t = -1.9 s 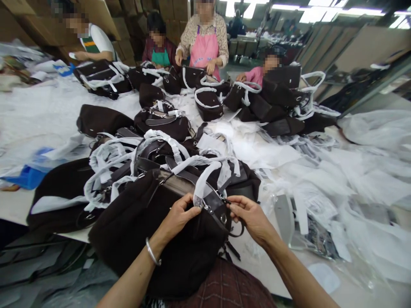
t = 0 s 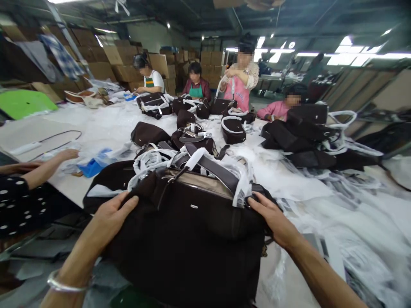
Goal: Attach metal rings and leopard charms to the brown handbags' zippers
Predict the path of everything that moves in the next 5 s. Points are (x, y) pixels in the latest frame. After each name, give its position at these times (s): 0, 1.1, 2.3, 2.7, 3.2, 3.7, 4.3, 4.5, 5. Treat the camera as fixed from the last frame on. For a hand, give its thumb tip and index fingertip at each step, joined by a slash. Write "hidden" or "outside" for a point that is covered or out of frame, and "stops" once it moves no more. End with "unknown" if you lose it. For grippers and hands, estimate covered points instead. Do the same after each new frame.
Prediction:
large dark brown handbag: (189, 240) (196, 223) (189, 232) (189, 232) (189, 232) (189, 232) (189, 232) (189, 232) (197, 226)
leopard charm with metal ring: hidden (262, 244) (259, 244) (251, 249) (236, 243) (236, 239) (239, 237) (240, 235) (239, 242)
left hand: (140, 197)/(138, 196) (234, 205)/(230, 195) (256, 230)/(250, 233) (250, 232)/(245, 232) (242, 230)/(238, 230) (232, 223)/(233, 220) (228, 218)/(227, 215) (225, 212)/(226, 210) (244, 207)/(237, 209)
right hand: (247, 200)/(243, 192) (262, 253)/(261, 242) (270, 256)/(273, 252) (266, 250)/(263, 238) (239, 240)/(239, 246) (240, 239)/(243, 249) (240, 223)/(239, 232) (239, 215)/(239, 221) (236, 217)/(240, 225)

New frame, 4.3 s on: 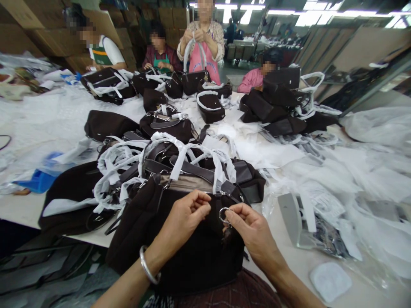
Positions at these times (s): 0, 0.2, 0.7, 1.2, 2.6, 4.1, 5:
large dark brown handbag: (172, 229) (172, 229) (181, 222) (176, 219) (174, 218) (178, 206) (179, 224)
leopard charm with metal ring: (227, 224) (228, 220) (228, 226) (231, 214) (231, 216) (216, 219) (210, 213)
left hand: (213, 207)/(212, 203) (210, 199)/(212, 196) (229, 188)/(222, 191) (221, 189)/(218, 193) (218, 194)/(217, 197) (220, 211)/(215, 216) (217, 214)/(211, 210)
right hand: (226, 210)/(226, 217) (224, 200)/(226, 205) (222, 201)/(227, 208) (226, 193)/(231, 198) (227, 197)/(229, 200) (223, 236)/(219, 207) (266, 221)/(266, 216)

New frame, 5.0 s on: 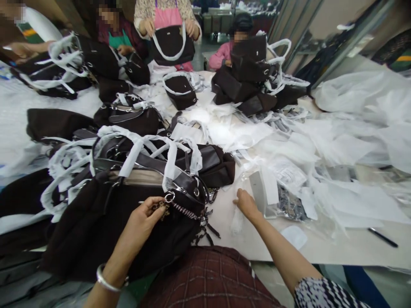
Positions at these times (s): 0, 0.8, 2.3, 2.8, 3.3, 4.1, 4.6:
leopard charm with metal ring: (164, 205) (166, 205) (166, 205) (166, 205) (166, 205) (173, 207) (172, 206)
bundle of clear plastic fasteners: (238, 210) (245, 201) (244, 177) (232, 183) (232, 183) (232, 183) hidden
left hand: (167, 206)/(166, 202) (248, 237)/(243, 235) (238, 284)/(233, 303) (183, 231)/(188, 246) (182, 245)/(182, 262) (168, 211)/(171, 208) (165, 212)/(169, 206)
right hand: (236, 201)/(236, 196) (244, 188)/(241, 190) (245, 183)/(247, 185) (204, 206)/(201, 198) (173, 204)/(178, 197) (170, 209)/(168, 215) (173, 205)/(172, 214)

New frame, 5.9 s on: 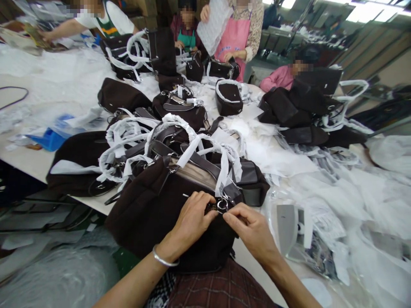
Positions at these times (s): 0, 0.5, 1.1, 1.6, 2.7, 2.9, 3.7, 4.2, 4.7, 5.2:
leopard charm with metal ring: (218, 208) (211, 218) (210, 218) (217, 208) (218, 214) (218, 215) (214, 208) (217, 215) stops
left hand: (215, 211)/(216, 206) (215, 211)/(216, 209) (216, 211)/(215, 209) (215, 206)/(214, 213) (219, 207)/(215, 210) (221, 208)/(216, 214) (213, 204)/(211, 210) (210, 196)/(209, 203) (211, 204)/(209, 202) (214, 204)/(216, 207)
right hand: (226, 214)/(227, 223) (228, 214)/(226, 221) (227, 212)/(224, 221) (220, 212)/(217, 220) (225, 203)/(226, 206) (224, 203)/(224, 207) (222, 206)/(216, 205) (227, 207)/(225, 207) (236, 208)/(235, 207) (224, 204)/(220, 199)

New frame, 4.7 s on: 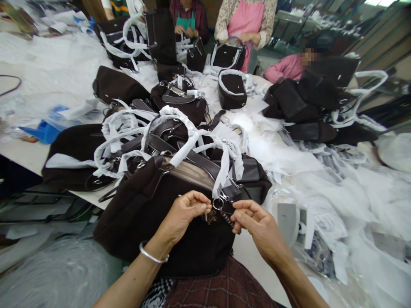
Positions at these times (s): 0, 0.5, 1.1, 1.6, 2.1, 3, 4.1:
leopard charm with metal ring: (213, 212) (213, 213) (218, 211) (217, 211) (215, 212) (228, 204) (217, 208)
left hand: (209, 205)/(207, 202) (213, 204)/(215, 207) (211, 201)/(212, 208) (215, 200)/(215, 206) (214, 196)/(218, 195) (229, 201)/(228, 209) (211, 189)/(214, 192)
right hand: (236, 210)/(235, 208) (223, 205)/(220, 199) (223, 204)/(220, 202) (221, 195)/(221, 200) (232, 197)/(230, 203) (232, 199)/(234, 188) (237, 204)/(236, 202)

